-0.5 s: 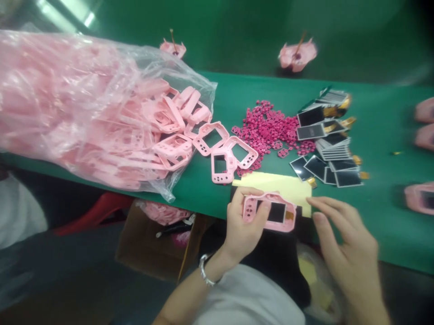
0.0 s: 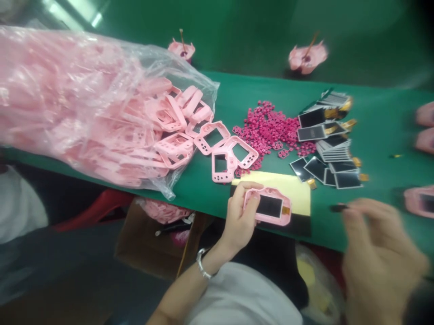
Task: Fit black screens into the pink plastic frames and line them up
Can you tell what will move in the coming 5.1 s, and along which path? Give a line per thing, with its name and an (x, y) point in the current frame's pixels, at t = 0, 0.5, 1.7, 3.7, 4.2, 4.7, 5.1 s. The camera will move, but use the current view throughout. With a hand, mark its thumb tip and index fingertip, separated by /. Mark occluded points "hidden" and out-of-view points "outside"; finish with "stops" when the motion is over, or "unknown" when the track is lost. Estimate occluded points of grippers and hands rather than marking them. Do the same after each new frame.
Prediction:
pink plastic frame: (222, 165) (222, 165) (222, 165) (206, 160) (236, 193) (257, 208) (281, 218)
black screen with ribbon cable: (348, 180) (348, 180) (348, 180) (348, 180) (354, 182) (362, 184) (286, 224)
black foam strip: (339, 208) (276, 210) (278, 204) hidden hidden hidden hidden
left hand: (256, 192)/(262, 193) (261, 194)/(268, 195) (250, 187)/(269, 196) (210, 171)/(205, 166) (257, 201)/(252, 190) (244, 190)/(247, 188) (269, 193)/(284, 194)
right hand: (299, 224)/(294, 213) (284, 210)/(281, 213) (277, 222)/(265, 221) unknown

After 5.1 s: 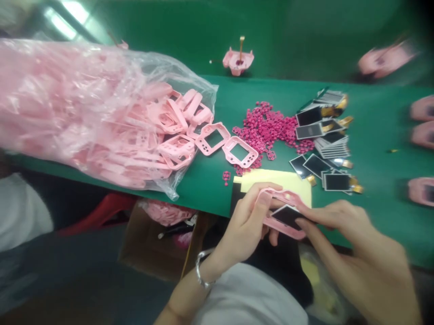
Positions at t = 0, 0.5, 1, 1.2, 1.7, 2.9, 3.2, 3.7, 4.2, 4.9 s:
pink plastic frame: (283, 213) (282, 217) (279, 212) (276, 217) (256, 202) (270, 203) (264, 199) (257, 191) (251, 187) (264, 184)
black screen with ribbon cable: (288, 217) (279, 216) (280, 212) (277, 217) (257, 202) (270, 204) (265, 199) (257, 191) (251, 187) (264, 184)
black foam strip: hidden hidden hidden hidden hidden (274, 204) (269, 198) (261, 190) (256, 187) (268, 183)
magenta button piece: hidden hidden hidden hidden hidden hidden hidden (268, 157) (263, 170) (254, 194)
left hand: (271, 189)/(285, 191) (278, 193)/(285, 199) (277, 196)/(273, 200) (273, 203)/(272, 206) (245, 190)/(247, 190) (263, 189)/(270, 189) (270, 194)/(258, 189) (242, 179)/(250, 180) (238, 178)/(245, 177) (247, 193)/(254, 178)
right hand: (307, 217)/(301, 218) (296, 215)/(291, 208) (288, 205)/(275, 200) (283, 207)/(271, 207) (289, 206)/(286, 195) (281, 206)/(280, 208) (291, 175)/(292, 167) (280, 158)/(283, 163) (283, 153)/(282, 157) (259, 198)/(262, 198)

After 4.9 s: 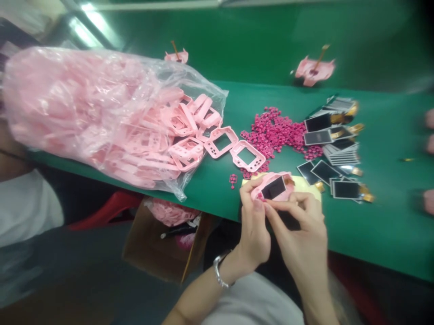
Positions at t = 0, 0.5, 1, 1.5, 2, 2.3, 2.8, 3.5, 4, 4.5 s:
pink plastic frame: (273, 189) (331, 205) (430, 194) (429, 185) stops
pink plastic frame: (248, 156) (248, 156) (243, 148) (251, 192) (286, 217) (285, 224) (292, 228) (291, 218) (286, 224) (283, 228)
black screen with ribbon cable: (273, 189) (330, 203) (430, 195) (432, 187) stops
black screen with ribbon cable: (347, 190) (347, 190) (347, 190) (343, 187) (321, 223) (286, 225) (290, 228) (292, 219) (286, 225) (285, 226)
magenta button piece: (261, 198) (307, 210) hidden hidden hidden hidden hidden hidden hidden hidden
left hand: (255, 197)/(262, 182) (292, 211)/(289, 185) (232, 151)/(231, 156) (278, 187)/(268, 181) (282, 199)/(285, 200) (284, 201)/(293, 207) (289, 199)/(301, 209) (290, 204)/(290, 197) (277, 212)/(285, 205) (273, 214)/(286, 205)
right hand: (266, 202)/(269, 203) (323, 216)/(356, 206) (405, 203)/outside (346, 196)/(344, 184) (329, 234)/(322, 217) (301, 230)/(293, 225) (309, 237)/(299, 234) (298, 216)/(289, 202) (296, 215)/(283, 214) (282, 214)/(281, 214)

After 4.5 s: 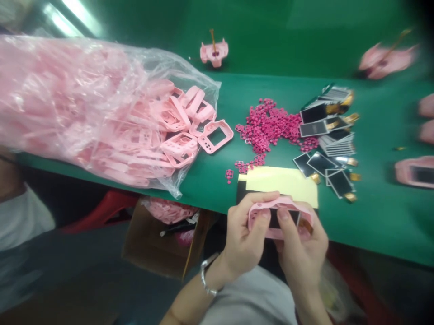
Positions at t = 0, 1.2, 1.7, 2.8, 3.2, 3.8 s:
pink plastic frame: (280, 220) (273, 195) (272, 196) (249, 190) (254, 191) (270, 184)
black screen with ribbon cable: (281, 218) (276, 197) (274, 198) (257, 190) (257, 189) (268, 183)
black foam strip: hidden hidden (275, 198) (255, 191) (259, 190) hidden
magenta button piece: hidden hidden hidden (276, 163) (286, 160) (255, 189)
left hand: (269, 207)/(283, 197) (260, 183)/(264, 185) (262, 184)/(267, 185) (234, 178)/(241, 180) (239, 179)/(245, 181) (247, 183)/(256, 180)

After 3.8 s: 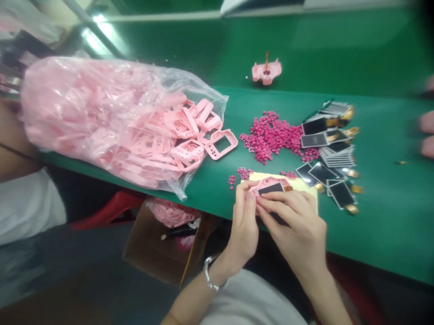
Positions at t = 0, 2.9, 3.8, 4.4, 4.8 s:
pink plastic frame: (221, 144) (258, 210) (286, 228) (288, 218) (286, 213)
black screen with ribbon cable: (341, 194) hidden (293, 221) (286, 221) (283, 216)
left hand: (249, 189)/(258, 187) (275, 197)/(272, 200) (280, 199)/(291, 204) (275, 191)/(292, 197) (267, 185)/(285, 192)

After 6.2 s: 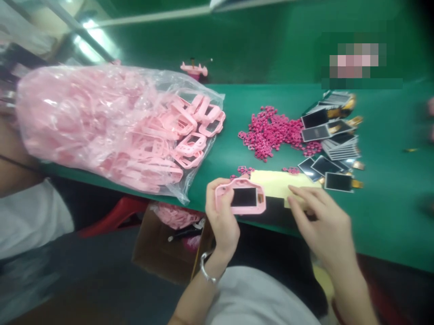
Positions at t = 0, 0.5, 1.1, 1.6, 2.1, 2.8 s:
pink plastic frame: (240, 197) (268, 208) (275, 214) (270, 207) (269, 203) (275, 199)
black screen with ribbon cable: (243, 197) (272, 208) (275, 214) (273, 207) (271, 204) (274, 200)
left hand: (228, 187)/(228, 185) (259, 196)/(260, 194) (268, 202)/(264, 203) (263, 197)/(260, 195) (261, 193)/(261, 192) (258, 189)/(266, 187)
right hand: (292, 200)/(289, 190) (289, 209)/(293, 188) (281, 204)/(272, 190) (293, 212)/(290, 205) (284, 206)/(284, 203) (281, 200)/(282, 205)

